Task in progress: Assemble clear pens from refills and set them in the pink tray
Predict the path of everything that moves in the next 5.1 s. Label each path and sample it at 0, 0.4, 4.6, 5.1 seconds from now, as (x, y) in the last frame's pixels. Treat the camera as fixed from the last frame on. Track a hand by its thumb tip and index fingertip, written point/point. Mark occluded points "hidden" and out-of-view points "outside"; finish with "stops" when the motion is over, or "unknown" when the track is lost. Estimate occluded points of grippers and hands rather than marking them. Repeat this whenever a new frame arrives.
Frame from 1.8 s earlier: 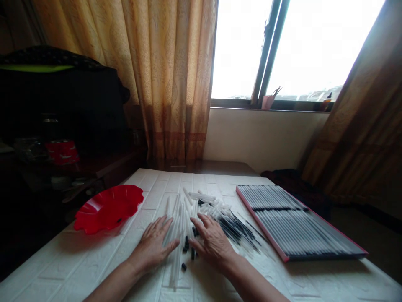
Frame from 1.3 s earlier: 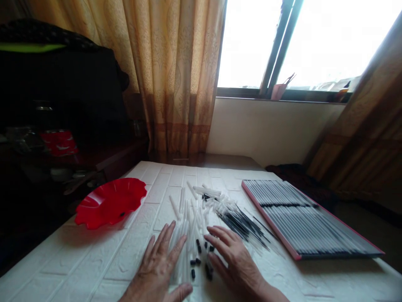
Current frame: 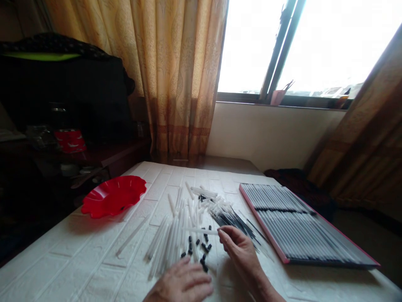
clear pen barrel: (205, 231) (202, 245) hidden (205, 256)
left hand: (204, 298)/(214, 288) (193, 253)/(197, 246) unknown
right hand: (219, 228)/(215, 232) (216, 235)/(211, 237) (221, 246)/(220, 245) (219, 248)/(217, 248)

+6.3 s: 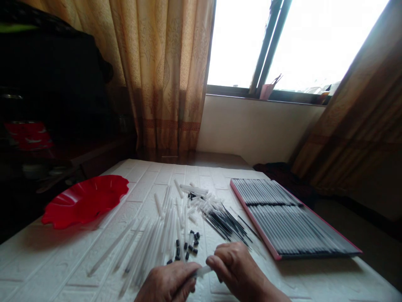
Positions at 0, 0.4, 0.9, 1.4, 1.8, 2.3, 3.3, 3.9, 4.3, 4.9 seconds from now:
clear pen barrel: (195, 274) (190, 269) (191, 271) (191, 269) (193, 270) (191, 270) (193, 266) (148, 232) (137, 226) (146, 227)
pile of clear pen caps: (203, 200) (203, 200) (203, 200) (203, 200) (203, 200) (203, 200) (203, 200) (203, 200) (192, 199) (188, 222)
right hand: (206, 254)/(220, 281) (209, 258)/(209, 265) (208, 255)/(210, 266) (209, 255)/(217, 270) (208, 250)/(219, 273) (207, 252)/(218, 269) (212, 245)/(221, 263) (204, 227)/(204, 237) (185, 183)/(188, 178) (166, 217)/(167, 215)

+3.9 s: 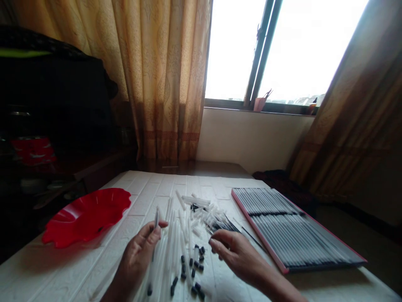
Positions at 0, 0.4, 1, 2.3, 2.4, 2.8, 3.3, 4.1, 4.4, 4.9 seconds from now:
clear pen barrel: (154, 247) (140, 241) (150, 243) (188, 275) (188, 276) (187, 278) (190, 279) (199, 288) stops
clear pen cap: hidden hidden hidden hidden hidden (210, 278) (211, 279) (213, 288) stops
pile of clear pen caps: (204, 213) (195, 211) (193, 235) (208, 255) (209, 251) stops
left hand: (159, 229)/(164, 229) (153, 222)/(150, 228) (159, 233)/(159, 241) (188, 277)/(190, 272) (189, 279)/(191, 274) (187, 282)/(192, 277) (187, 282)/(192, 278) (191, 293)/(194, 291) (191, 291)/(194, 289) (190, 293)/(194, 294)
right hand: (209, 241)/(209, 252) (187, 195)/(189, 189) (169, 231)/(170, 228) (224, 271)/(211, 267) (222, 268)/(212, 268) (215, 283)/(219, 281) (214, 287)/(211, 285) (205, 291)/outside (208, 287)/(203, 295) (208, 289)/(204, 296)

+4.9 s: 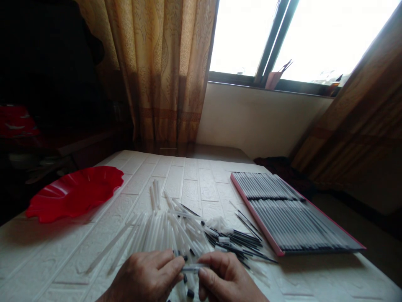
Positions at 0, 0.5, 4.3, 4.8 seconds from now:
left hand: (179, 272)/(183, 271) (179, 273)/(184, 272) (176, 264)/(187, 261) (172, 254)/(181, 258)
right hand: (198, 269)/(194, 272) (198, 271)/(195, 278) (275, 206)/(273, 209) (205, 221)/(203, 219)

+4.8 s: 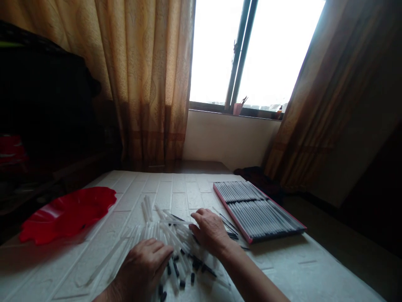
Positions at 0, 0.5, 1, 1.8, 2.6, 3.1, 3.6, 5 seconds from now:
clear pen barrel: hidden (169, 235) (159, 236) (165, 251) (173, 255) (173, 255) (165, 248) (175, 249)
black ink refill: hidden hidden hidden (218, 227) (198, 218) (198, 219) (204, 231) hidden
left hand: (166, 253)/(174, 257) (168, 244)/(171, 235) (163, 234)/(169, 241) (173, 248)/(177, 256) (179, 254)/(177, 271) (178, 253)/(177, 269) (169, 247)/(179, 249) (177, 254)/(181, 264)
right hand: (192, 225)/(191, 224) (189, 243)/(185, 246) (218, 218)/(217, 215) (220, 231)/(221, 232) (192, 220)/(192, 224) (190, 221)/(191, 225) (200, 234)/(195, 238) (186, 229)/(185, 231)

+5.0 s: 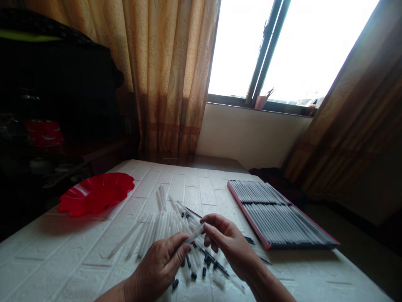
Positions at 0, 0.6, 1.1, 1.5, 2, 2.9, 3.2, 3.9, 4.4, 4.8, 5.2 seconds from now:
clear pen barrel: (190, 239) (189, 242) (189, 242) (180, 241) (177, 238) (185, 247) (186, 248) (187, 248) (187, 249) stops
small black pen plug: hidden hidden hidden hidden hidden (207, 232) (201, 240) (201, 241) (200, 243) hidden hidden
left hand: (191, 244)/(193, 254) (191, 246)/(193, 257) (190, 245)/(190, 261) (188, 234)/(189, 248) (184, 229)/(184, 240) (194, 249)/(196, 253) (192, 251)/(198, 255) (193, 250)/(198, 255) (192, 251)/(198, 255) (192, 252)/(196, 260) (192, 255)/(197, 255)
right hand: (202, 222)/(200, 224) (202, 236)/(198, 232) (199, 234)/(198, 230) (205, 226)/(203, 226) (216, 253)/(207, 258) (208, 236)/(205, 235) (203, 245)/(200, 243) (203, 245)/(199, 245) (203, 246)/(197, 246) (200, 246)/(200, 252) (197, 238)/(210, 259)

